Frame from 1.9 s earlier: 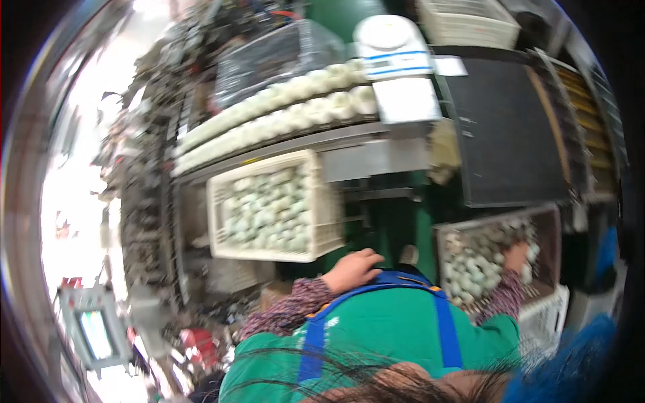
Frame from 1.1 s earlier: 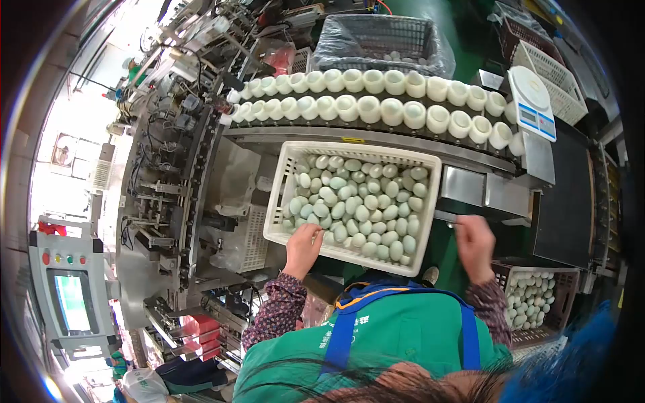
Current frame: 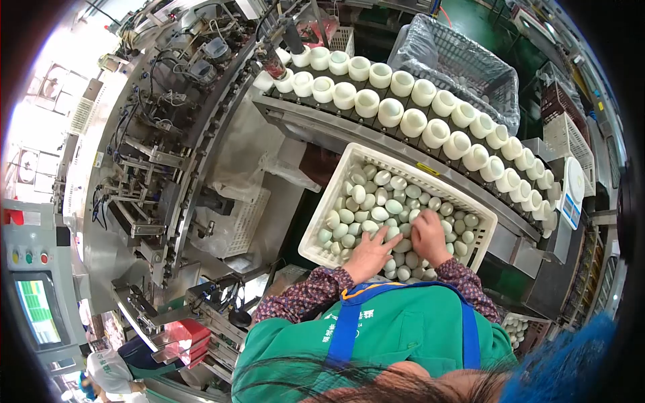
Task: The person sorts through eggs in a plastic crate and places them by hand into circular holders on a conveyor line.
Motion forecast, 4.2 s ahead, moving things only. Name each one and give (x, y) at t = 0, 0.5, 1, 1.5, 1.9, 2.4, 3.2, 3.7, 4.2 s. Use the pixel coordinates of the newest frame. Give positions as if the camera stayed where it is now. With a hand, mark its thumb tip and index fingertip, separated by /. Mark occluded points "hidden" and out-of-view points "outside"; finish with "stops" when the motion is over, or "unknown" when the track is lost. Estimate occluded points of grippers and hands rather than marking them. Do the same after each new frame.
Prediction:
handful of pale green eggs: hidden hidden hidden (410, 219) (420, 234) (405, 241) (526, 318) (492, 343) hidden
pale duck egg: hidden hidden hidden hidden hidden hidden hidden (421, 257) (449, 273)
left hand: (388, 257)/(402, 236) (343, 237)/(340, 220) (362, 240)/(360, 220) (349, 214)/(350, 193) (350, 212)/(347, 206) (388, 235)/(394, 219) (389, 234)/(397, 209) (420, 264)/(428, 250) (456, 278)/(453, 271)
right hand: (416, 227)/(417, 226) (353, 216)/(351, 208) (378, 226)/(370, 218) (408, 224)/(400, 206) (414, 229)/(409, 220) (399, 234)/(393, 238) (540, 319)/(536, 309) (493, 336)/(489, 343) (527, 308)/(530, 303)

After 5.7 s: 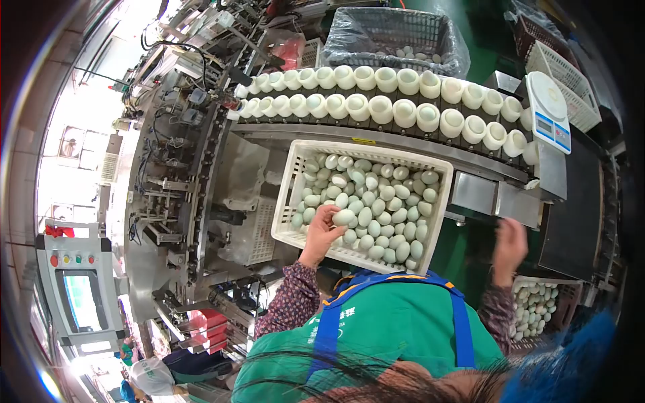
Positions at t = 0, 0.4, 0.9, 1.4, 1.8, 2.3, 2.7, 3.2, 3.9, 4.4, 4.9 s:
pale duck egg: (343, 218) (370, 218) (416, 31) hidden hidden hidden hidden hidden hidden hidden hidden
pale duck egg: hidden hidden hidden hidden (366, 223) (408, 173) (400, 194) hidden hidden hidden hidden
left hand: (346, 228)/(339, 209) (361, 237)/(359, 217) (305, 221)/(304, 217) (352, 234)/(343, 210) (355, 239)/(351, 214) (365, 235)/(366, 220) (364, 239)/(364, 216) (264, 253)/(255, 242) (120, 345)/(114, 351) (120, 348)/(110, 347) (112, 347)/(111, 347)
right hand: (506, 225)/(505, 218) (368, 224)/(358, 214) (413, 24)/(412, 26) (362, 214)/(350, 205) (366, 235)/(363, 219) (399, 182)/(397, 170) (396, 204)/(400, 188) (392, 190)/(387, 175) (107, 263)/(89, 261) (96, 265)/(79, 260) (89, 262)/(76, 256)

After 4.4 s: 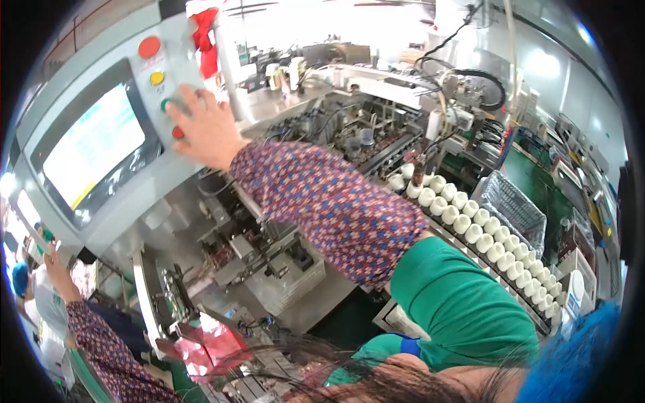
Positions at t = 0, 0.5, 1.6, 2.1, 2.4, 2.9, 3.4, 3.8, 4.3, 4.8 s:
handful of pale green eggs: hidden hidden hidden hidden hidden hidden (476, 323) (478, 321) (557, 305) (554, 303)
handful of pale green eggs: hidden hidden hidden hidden hidden hidden (455, 324) (455, 322) (463, 311) (485, 310)
left hand: (57, 255)/(47, 239) (54, 249)/(52, 247) (445, 327)/(450, 312) (439, 334)/(445, 311) (438, 330)/(446, 310) (452, 336)/(460, 317) (457, 332)/(459, 320) (453, 329)/(459, 321) (467, 313)/(467, 308) (489, 304)/(488, 305)
right hand: (177, 146)/(169, 106) (181, 131)/(174, 97) (477, 331)/(479, 318) (479, 330)/(477, 320) (478, 331)/(475, 320) (475, 330)/(473, 327) (476, 329)/(473, 323) (477, 327)/(475, 322) (553, 306)/(558, 298) (553, 302)/(553, 300)

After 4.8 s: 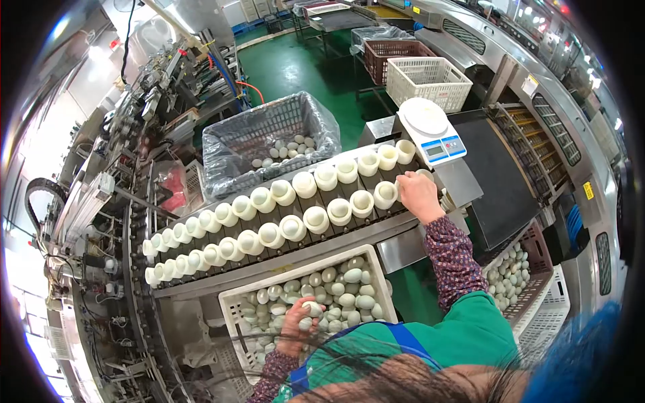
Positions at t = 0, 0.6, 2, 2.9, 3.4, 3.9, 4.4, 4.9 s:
handful of pale green eggs: (406, 184) (425, 204) hidden hidden hidden hidden hidden hidden
handful of pale green eggs: (309, 313) (320, 226) (369, 158) hidden hidden hidden hidden hidden
pale duck egg: hidden hidden hidden hidden hidden hidden (328, 314) (380, 241)
left hand: (306, 306)/(312, 297) (326, 224)/(328, 211) (369, 172)/(371, 160) (109, 275)/(94, 226) (84, 248)/(69, 191) (140, 313)/(103, 252) (310, 307)/(308, 290) (330, 310)/(322, 298)
right hand: (402, 185)/(401, 181) (416, 208)/(420, 197) (355, 285)/(349, 278) (321, 303)/(309, 293) (328, 302)/(315, 291) (328, 306)/(316, 296) (331, 318)/(322, 307) (373, 251)/(371, 239)

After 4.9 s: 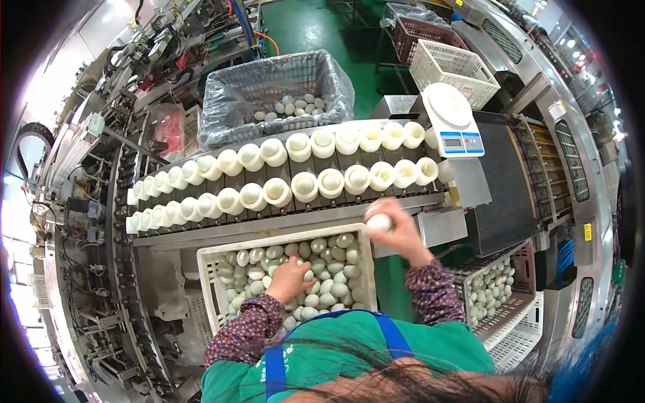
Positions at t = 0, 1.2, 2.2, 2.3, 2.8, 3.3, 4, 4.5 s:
pale duck egg: (379, 225) (427, 164) hidden hidden hidden hidden hidden hidden
handful of pale green eggs: (305, 273) (397, 128) (334, 179) hidden hidden hidden hidden hidden
handful of pale green eggs: hidden hidden hidden hidden (322, 302) (333, 287) (392, 128) (405, 128)
left hand: (311, 283)/(306, 270) (402, 136)/(391, 122) (332, 183)/(337, 169) (280, 222)/(280, 213) (294, 301)/(283, 273) (314, 292)/(313, 276) (318, 285)/(318, 274) (298, 285)/(303, 277)
right hand: (370, 233)/(370, 220) (418, 166)/(422, 162) (329, 301)/(321, 287) (329, 308)/(318, 290) (327, 308)/(322, 300) (338, 302)/(334, 296) (388, 134)/(393, 122) (399, 126)/(399, 119)

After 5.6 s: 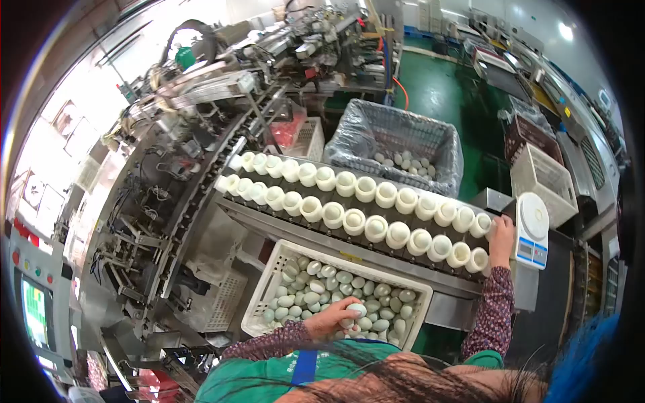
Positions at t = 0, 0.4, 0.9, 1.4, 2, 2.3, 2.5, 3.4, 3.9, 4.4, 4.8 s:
handful of pale green eggs: (354, 313) (395, 288) (447, 255) (463, 248) (459, 238) (466, 248) hidden hidden hidden hidden hidden
handful of pale green eggs: hidden hidden hidden hidden hidden hidden hidden hidden (362, 306) (403, 307) (460, 251)
handful of pale green eggs: hidden hidden hidden hidden hidden hidden hidden hidden (350, 331) (350, 307) (458, 219)
left hand: (358, 313)/(362, 309) (399, 297)/(404, 285) (445, 268)/(450, 248) (460, 264)/(469, 253) (468, 237)/(467, 228) (461, 255)/(471, 251) (452, 257)/(460, 254) (337, 347)/(350, 331) (347, 345)/(358, 339) (357, 310)/(362, 312) (466, 228)/(464, 226)
right hand: (497, 227)/(497, 219) (494, 225)/(494, 221) (404, 327)/(403, 322) (397, 328)/(399, 321) (398, 326)/(402, 319) (394, 324)/(398, 319) (394, 324)/(397, 319) (361, 305)/(361, 301) (363, 310)/(357, 303) (408, 301)/(401, 295) (457, 257)/(462, 246)

